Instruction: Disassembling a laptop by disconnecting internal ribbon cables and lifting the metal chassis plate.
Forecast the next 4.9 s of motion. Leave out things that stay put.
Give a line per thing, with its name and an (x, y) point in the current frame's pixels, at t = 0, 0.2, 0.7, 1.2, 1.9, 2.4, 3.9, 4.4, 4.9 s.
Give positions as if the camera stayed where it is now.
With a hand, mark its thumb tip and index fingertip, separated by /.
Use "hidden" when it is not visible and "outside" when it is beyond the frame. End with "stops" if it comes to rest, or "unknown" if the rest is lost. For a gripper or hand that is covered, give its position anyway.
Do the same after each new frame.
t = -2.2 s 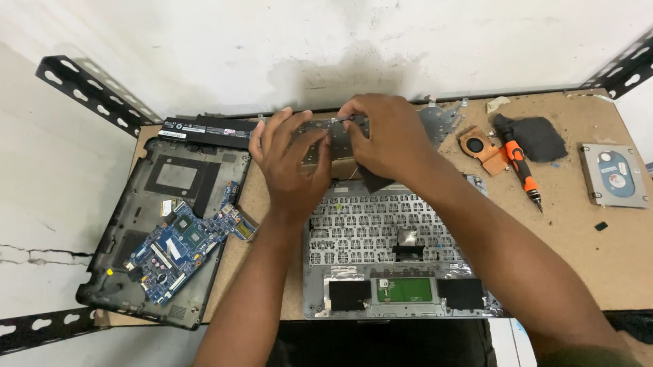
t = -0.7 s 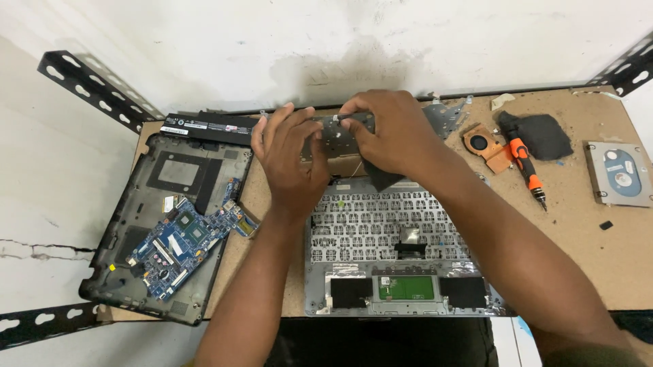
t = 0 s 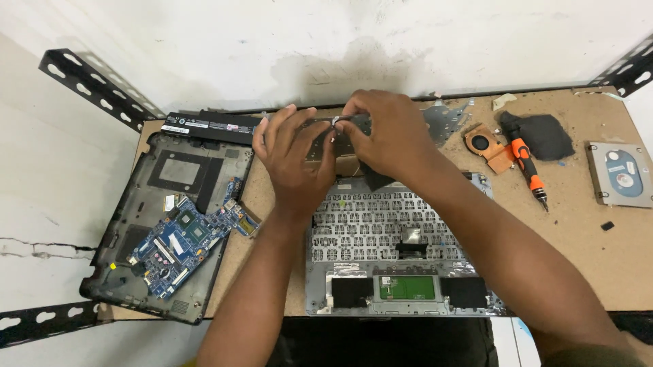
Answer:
left hand: (331, 131)/(329, 129) (329, 132)/(329, 126) (324, 130)/(326, 129) (325, 126)/(326, 130) (325, 126)/(327, 132) (319, 126)/(317, 124) (324, 123)/(322, 128) (323, 121)/(321, 126) (321, 124)/(328, 122)

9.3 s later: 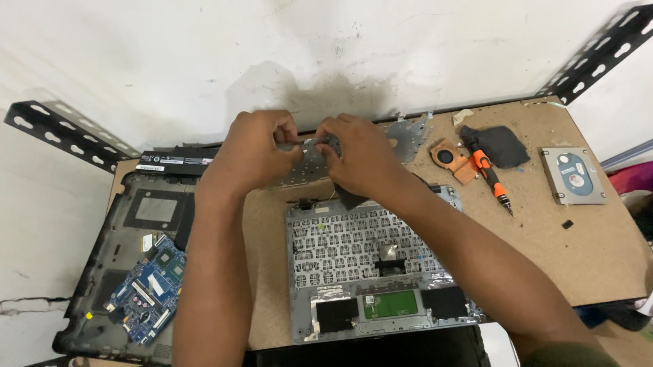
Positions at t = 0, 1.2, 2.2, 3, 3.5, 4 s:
flexible black square sheet: (352, 196) (356, 196) (365, 191) stops
left hand: (294, 149)/(295, 147) (287, 151)/(294, 150) (287, 150)/(299, 150) (287, 149)/(299, 154) (291, 152)/(301, 152) (322, 140)/(321, 138)
right hand: (322, 147)/(320, 144) (323, 144)/(321, 143) (336, 142)/(322, 141) stops

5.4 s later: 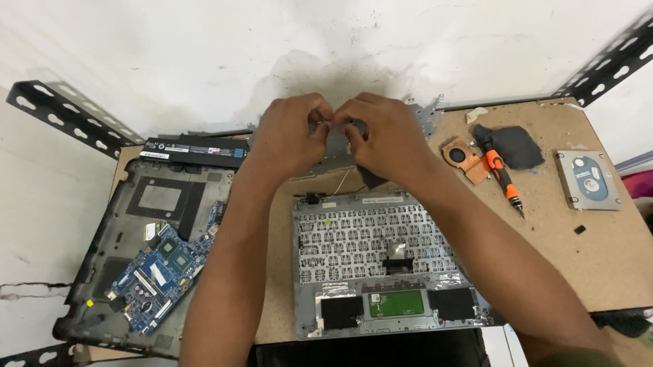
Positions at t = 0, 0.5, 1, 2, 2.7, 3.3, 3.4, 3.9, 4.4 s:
perforated grey metal chassis plate: (338, 143) (337, 143) (337, 144) (338, 146) (343, 156) (339, 144) (337, 144) (336, 145) (336, 154)
flexible black square sheet: (372, 177) (369, 174) (369, 172) (375, 177) (387, 194) (373, 191) (371, 192) (366, 192) (377, 196)
left hand: (324, 125)/(331, 125) (324, 125)/(332, 124) (325, 123)/(331, 121) (325, 127)/(337, 130) (326, 146)/(340, 144) (320, 145)/(332, 136) (319, 142)/(329, 135) (328, 153)/(323, 143) (328, 161)/(338, 151)
right hand: (348, 124)/(338, 125) (345, 119)/(337, 126) (345, 116)/(339, 122) (347, 126)/(342, 125) (355, 144)/(348, 145) (341, 141)/(341, 131) (339, 139)/(335, 127) (333, 139)/(332, 134) (345, 150)/(340, 141)

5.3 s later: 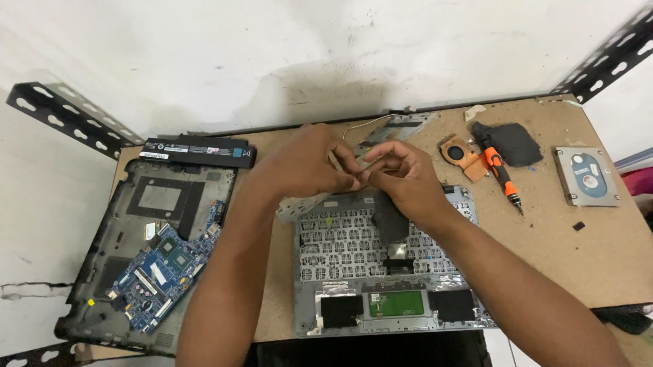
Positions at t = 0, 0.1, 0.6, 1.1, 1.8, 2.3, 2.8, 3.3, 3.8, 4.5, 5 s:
flexible black square sheet: (390, 217) (389, 217) (384, 215) (385, 217) (385, 220) (379, 216) (376, 219) (373, 221) (381, 216) stops
left hand: (358, 183)/(362, 178) (357, 186)/(362, 181) (354, 186)/(362, 186) (358, 180)/(362, 185) (357, 175)/(358, 180) (362, 176)/(360, 182) (361, 174)/(360, 181) (360, 179)/(361, 179) (352, 167)/(360, 163) (354, 167)/(360, 165) (349, 163)/(358, 170)
right hand: (361, 172)/(362, 157) (363, 172)/(363, 160) (366, 174)/(372, 168) (364, 175)/(385, 174) (362, 168)/(388, 178) (363, 169)/(382, 169) (365, 171)/(382, 169) (367, 170)/(380, 171) (364, 161)/(367, 159) (361, 160)/(355, 163) (356, 157)/(351, 168)

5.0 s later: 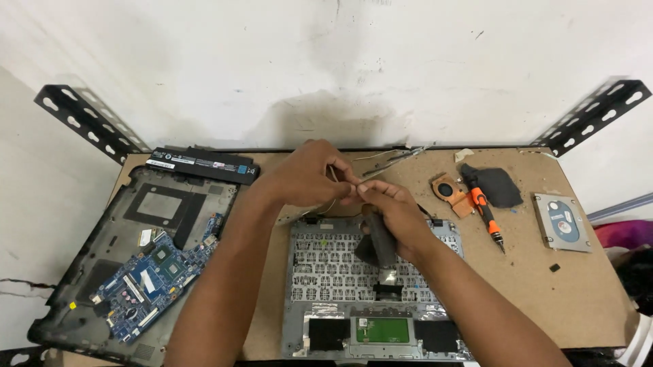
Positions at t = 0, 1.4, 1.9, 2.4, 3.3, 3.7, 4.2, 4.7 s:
perforated grey metal chassis plate: (359, 181) (357, 182) (359, 172) (358, 170) (353, 167) (361, 173) stops
flexible black square sheet: (377, 242) (375, 242) (377, 232) (464, 188) (400, 225) (391, 218) (405, 216) (405, 216)
left hand: (350, 189)/(358, 196) (349, 181)/(360, 188) (340, 162)/(344, 174) (340, 169)/(340, 173) (337, 156)/(336, 163) (340, 155)/(343, 162) (344, 161)/(351, 167) (342, 157)/(354, 155)
right hand: (357, 185)/(351, 194) (352, 185)/(349, 191) (370, 193)/(369, 190) (472, 147)/(472, 142) (395, 185)/(396, 177) (404, 180)/(407, 162) (458, 162)/(469, 151) (465, 198)/(481, 195)

